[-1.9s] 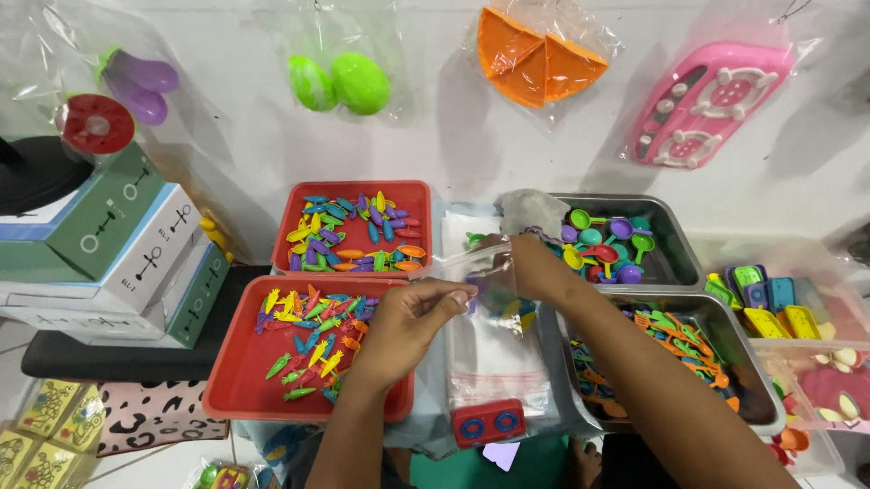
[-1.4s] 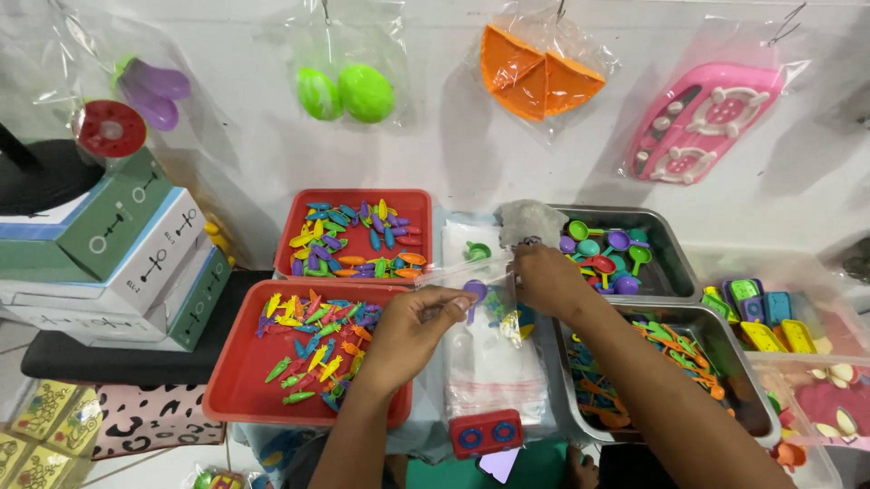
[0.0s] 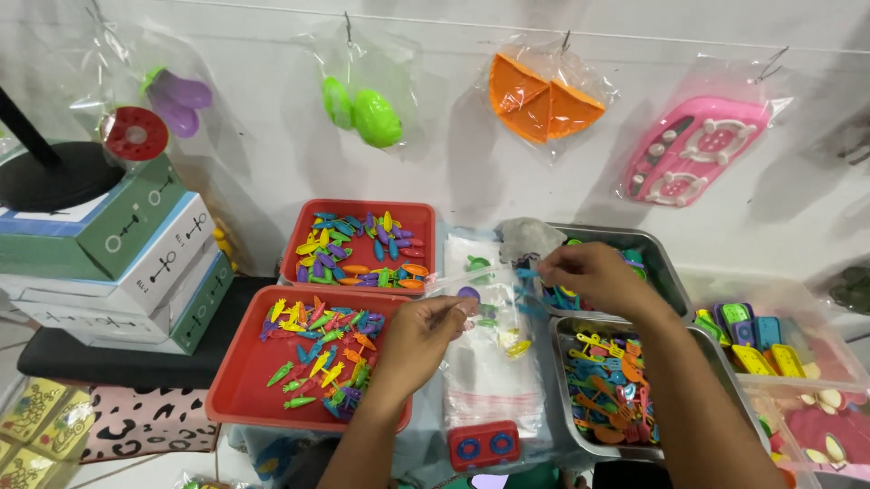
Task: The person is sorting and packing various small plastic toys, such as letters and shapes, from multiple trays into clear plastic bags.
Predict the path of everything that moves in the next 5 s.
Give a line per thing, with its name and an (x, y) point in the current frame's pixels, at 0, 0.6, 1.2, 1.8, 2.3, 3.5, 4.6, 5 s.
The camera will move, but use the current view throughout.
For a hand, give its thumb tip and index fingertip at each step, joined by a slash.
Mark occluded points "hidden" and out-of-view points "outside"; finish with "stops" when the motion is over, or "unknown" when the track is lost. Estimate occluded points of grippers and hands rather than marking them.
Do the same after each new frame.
clear plastic bag: (483, 356) (488, 365) (487, 378) (496, 385) (506, 394) (502, 392) (496, 387) (532, 352)
red toy stove with blue burners: (484, 446) (484, 446) (471, 456) (483, 461) (487, 457) (486, 457) (490, 452) (510, 415)
blue toy cutlery set: (527, 288) (509, 305) (527, 333) (579, 318) (579, 305) (535, 343) (512, 351) (536, 388)
left hand: (465, 311)/(475, 303) (472, 308)/(492, 309) (507, 339)/(510, 330) (513, 356)/(520, 336) (529, 375)/(539, 353) (524, 369)/(529, 357) (520, 359)/(518, 301) (516, 391)/(532, 370)
right hand: (549, 283)/(543, 281) (546, 309)/(542, 288) (528, 336)/(526, 315) (595, 326)/(601, 298) (590, 323)/(607, 302) (542, 346)/(539, 319) (532, 350)/(535, 315) (574, 330)/(576, 311)

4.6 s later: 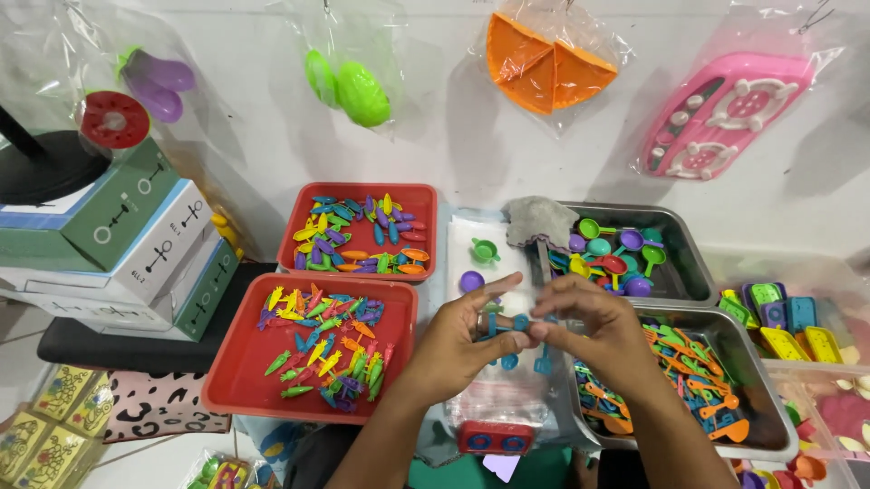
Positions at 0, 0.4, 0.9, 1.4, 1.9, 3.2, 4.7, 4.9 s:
clear plastic bag: (500, 374) (539, 338) (536, 305) (584, 263) (599, 258) (582, 253) (572, 274) (583, 277)
red toy stove with blue burners: (495, 439) (517, 401) (525, 356) (529, 352) (527, 348) (514, 333) (519, 336) (518, 359)
blue toy cutlery set: (515, 340) (541, 377) (534, 316) (553, 302) (540, 297) (542, 298) (542, 304) (552, 314)
left hand: (525, 346)/(524, 283) (521, 379)/(539, 356) (515, 331)/(501, 262) (534, 364)/(529, 350) (530, 362)/(521, 344) (504, 298)/(503, 302) (515, 310)/(511, 307) (525, 320)/(520, 317)
right hand: (539, 334)/(542, 298) (583, 315)/(586, 294) (549, 330)/(540, 295) (560, 329)/(562, 312) (554, 327)/(555, 300) (543, 327)/(540, 311) (551, 306)/(553, 282) (549, 309)/(556, 297)

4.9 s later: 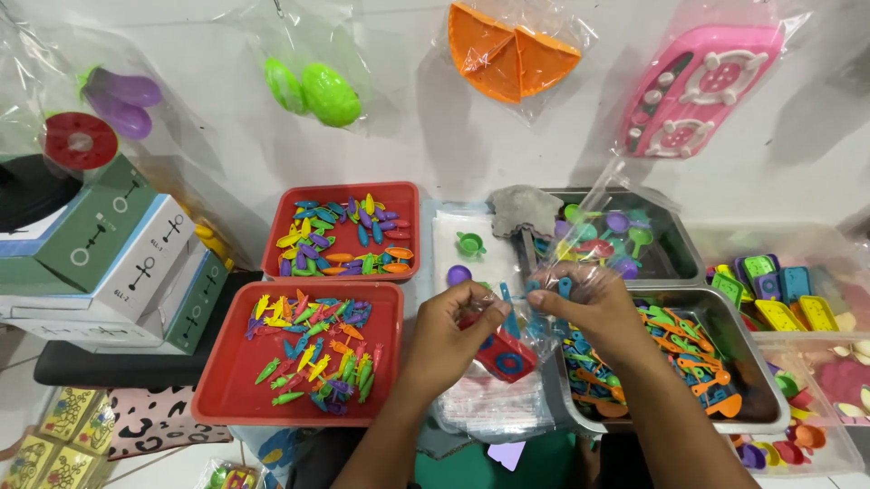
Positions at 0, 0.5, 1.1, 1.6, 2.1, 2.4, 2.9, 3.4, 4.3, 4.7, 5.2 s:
clear plastic bag: (560, 265) (580, 258) (558, 246) (576, 252) (541, 237) (544, 243) (549, 259) (571, 270) (512, 233) (506, 233) (517, 239)
red toy stove with blue burners: (500, 352) (511, 333) (498, 336) (507, 335) (496, 331) (509, 327) (499, 334) (509, 344) (506, 334) (496, 328) (499, 330)
blue toy cutlery set: (533, 304) (526, 285) (528, 291) (540, 290) (517, 289) (530, 276) (528, 293) (545, 292) (522, 288) stops
left hand: (505, 313)/(500, 309) (519, 345)/(511, 322) (501, 339)/(501, 315) (507, 323)/(506, 297) (486, 284)/(485, 292) (500, 304)/(492, 276) (502, 316)/(494, 288) (515, 323)/(509, 292) (493, 294)/(489, 282) (489, 290)/(482, 288) (498, 296)/(490, 287)
right hand: (529, 300)/(536, 287) (545, 273)/(548, 269) (560, 292)/(560, 257) (527, 314)/(537, 307) (508, 331)/(513, 307) (515, 307)/(524, 292) (545, 295)/(543, 270) (527, 312)/(535, 301) (514, 322)/(515, 290) (512, 321)/(515, 288) (502, 320)/(514, 295)

